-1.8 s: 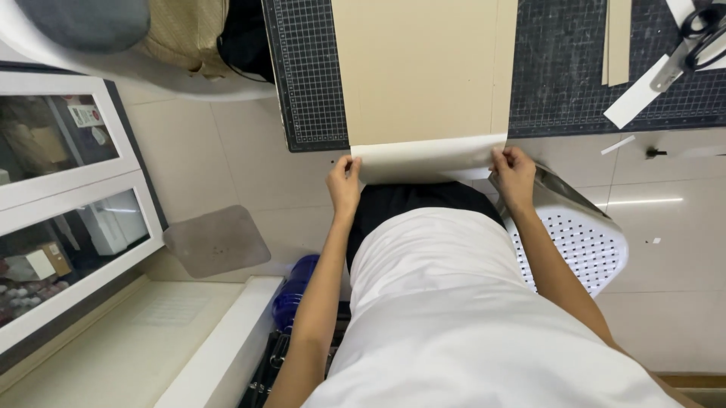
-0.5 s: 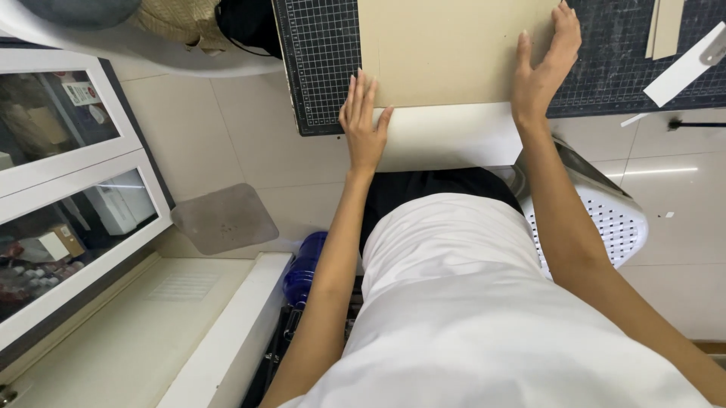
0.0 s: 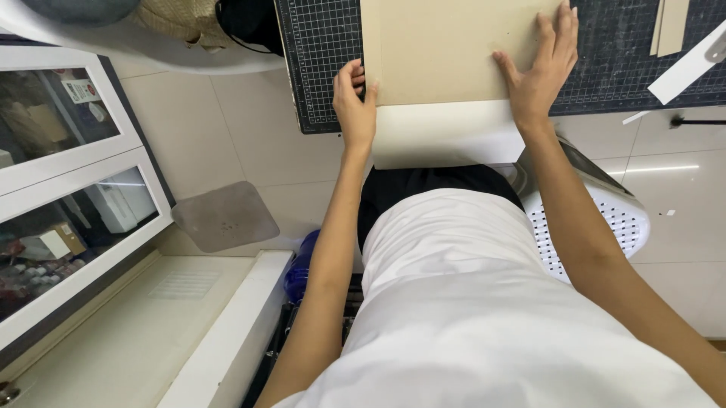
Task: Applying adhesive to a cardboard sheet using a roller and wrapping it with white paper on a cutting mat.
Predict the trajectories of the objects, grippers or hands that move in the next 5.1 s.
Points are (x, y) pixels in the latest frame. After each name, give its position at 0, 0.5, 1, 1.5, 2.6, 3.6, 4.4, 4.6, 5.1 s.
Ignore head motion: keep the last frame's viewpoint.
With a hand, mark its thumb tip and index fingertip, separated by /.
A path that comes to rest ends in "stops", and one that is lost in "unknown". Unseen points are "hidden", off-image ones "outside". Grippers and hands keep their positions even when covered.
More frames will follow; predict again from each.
left hand: (374, 81)/(360, 63) (371, 75)/(365, 60) (371, 75)/(365, 60) (375, 78)/(367, 56) (389, 76)/(384, 64) (393, 76)/(387, 64) (394, 72)/(389, 61) (395, 74)/(393, 57) (411, 66)/(406, 39)
right hand: (492, 46)/(540, 12) (493, 43)/(539, 12) (493, 43)/(540, 10) (497, 40)/(540, 13) (534, 38)/(550, 22) (550, 44)/(554, 24) (570, 25)/(566, 23) (533, 49)/(550, 20) outside

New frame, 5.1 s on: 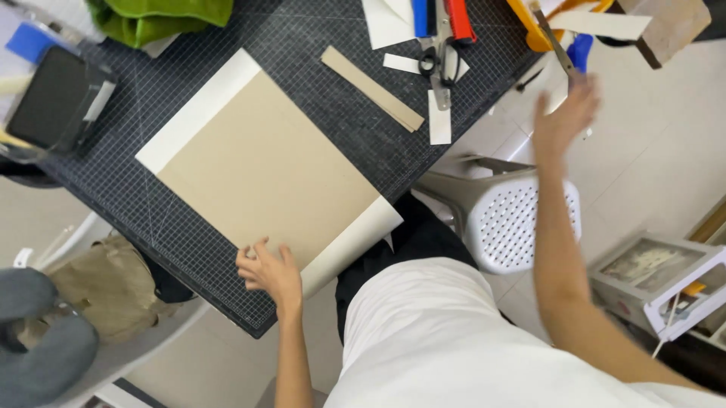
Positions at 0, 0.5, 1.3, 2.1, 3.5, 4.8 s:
paint roller with blue handle: (582, 45) (569, 52) (668, 38) outside (563, 19) (573, 35)
orange glue tray: (556, 14) outside outside outside stops
small wooden glue brush: (552, 40) (545, 35) (504, 34) (497, 47) (516, 56) (498, 71)
cream paper strip: (601, 24) (601, 24) (566, 48) (546, 57) (524, 64) (526, 67)
left hand: (283, 250)/(266, 242) (552, 36)/(536, 49) (501, 66)/(496, 30) (522, 69)/(527, 76) (502, 71)/(505, 69) (529, 70)/(532, 71)
right hand: (541, 93)/(589, 71) (557, 89)/(573, 70) (658, 82)/(657, 57) outside (568, 44)/(558, 21) (576, 66)/(567, 43)

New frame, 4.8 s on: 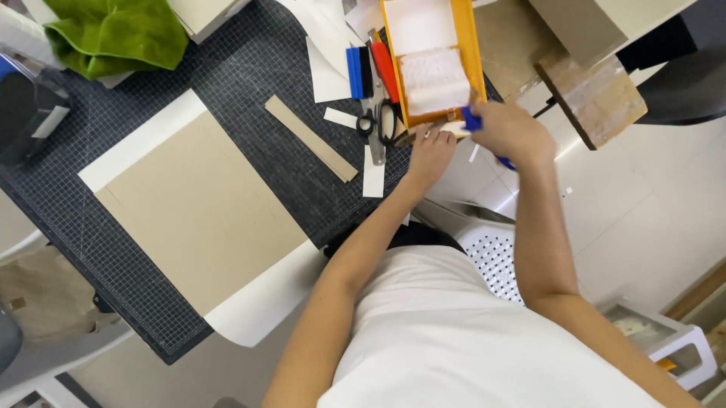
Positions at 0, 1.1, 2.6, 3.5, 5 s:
paint roller with blue handle: (472, 113) (468, 94) (502, 79) (214, 299) (169, 163)
cream paper strip: (456, 130) (454, 125) (473, 122) stops
left hand: (447, 136)/(450, 137) (450, 113)/(447, 108) (363, 205)/(363, 204) (328, 261)/(325, 240) (316, 274)/(279, 243)
right hand: (469, 143)/(467, 120) (468, 116)/(467, 89) (513, 89)/(515, 107) (212, 330)/(211, 296) (177, 182)/(170, 157)

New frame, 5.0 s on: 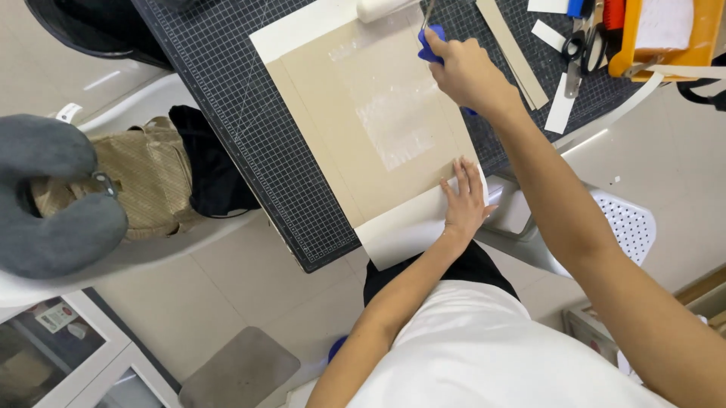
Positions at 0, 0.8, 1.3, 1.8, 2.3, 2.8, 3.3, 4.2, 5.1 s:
paint roller with blue handle: (430, 37) (499, 204) (491, 190) (500, 217) (477, 139) (440, 49) (448, 63) (490, 137) (416, 49)
left hand: (494, 204)/(473, 163) (433, 98)/(438, 84) (425, 91)/(431, 85) (432, 92)/(430, 82) (407, 133)/(408, 112) (459, 185)/(461, 159) (461, 187)/(458, 158) (459, 184)/(461, 160) (451, 182)/(458, 158)
right hand: (434, 63)/(429, 31) (501, 233)/(496, 203) (496, 221)/(489, 188) (504, 248)/(498, 216) (485, 164)/(471, 137) (449, 69)/(435, 38) (447, 84)/(443, 66) (492, 198)/(499, 142) (445, 86)/(424, 46)

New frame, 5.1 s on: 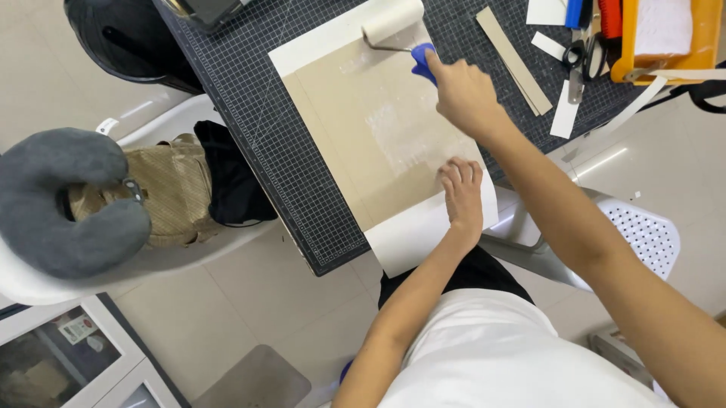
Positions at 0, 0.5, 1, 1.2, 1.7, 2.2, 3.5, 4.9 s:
paint roller with blue handle: (422, 57) (444, 97) (431, 69) (454, 117) (476, 169) (501, 222) (475, 150) (482, 188)
left hand: (461, 187)/(467, 163) (461, 197)/(470, 167) (464, 191)/(469, 170) (445, 197)/(455, 173) (439, 81)/(447, 74) (437, 85)/(445, 80) (426, 94)/(420, 51) (446, 216)/(457, 196)
right hand: (450, 90)/(429, 54) (471, 138)/(452, 99) (459, 104)/(439, 68) (483, 160)/(461, 115) (508, 216)/(484, 168) (528, 270)/(511, 225) (509, 187)/(478, 147) (512, 233)/(490, 186)

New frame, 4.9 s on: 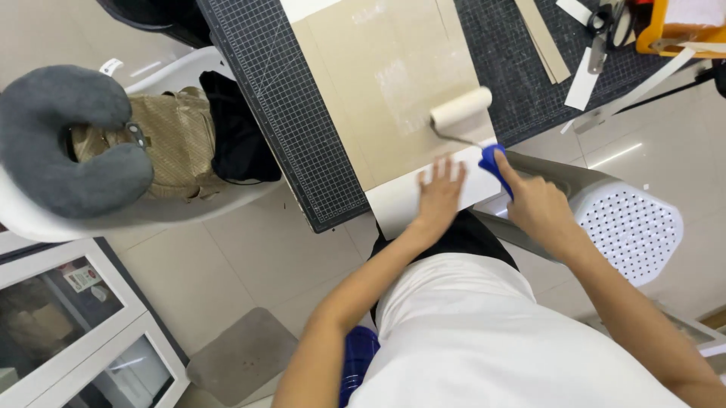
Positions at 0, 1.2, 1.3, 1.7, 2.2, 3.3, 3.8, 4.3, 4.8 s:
paint roller with blue handle: (490, 155) outside outside outside outside hidden (421, 188) (333, 78) (337, 104)
small wooden glue brush: (677, 44) (677, 44) (677, 44) (712, 26) outside (691, 48) hidden hidden hidden
left hand: (450, 186)/(463, 166) (626, 74)/(634, 67) (669, 66)/(685, 57) (678, 43)/(691, 40) (691, 39)/(700, 33) (532, 132)/(554, 109) (405, 202)/(387, 178) (401, 209)/(379, 179) (400, 212)/(378, 179)
right hand: (517, 202)/(499, 154) outside outside outside outside unknown

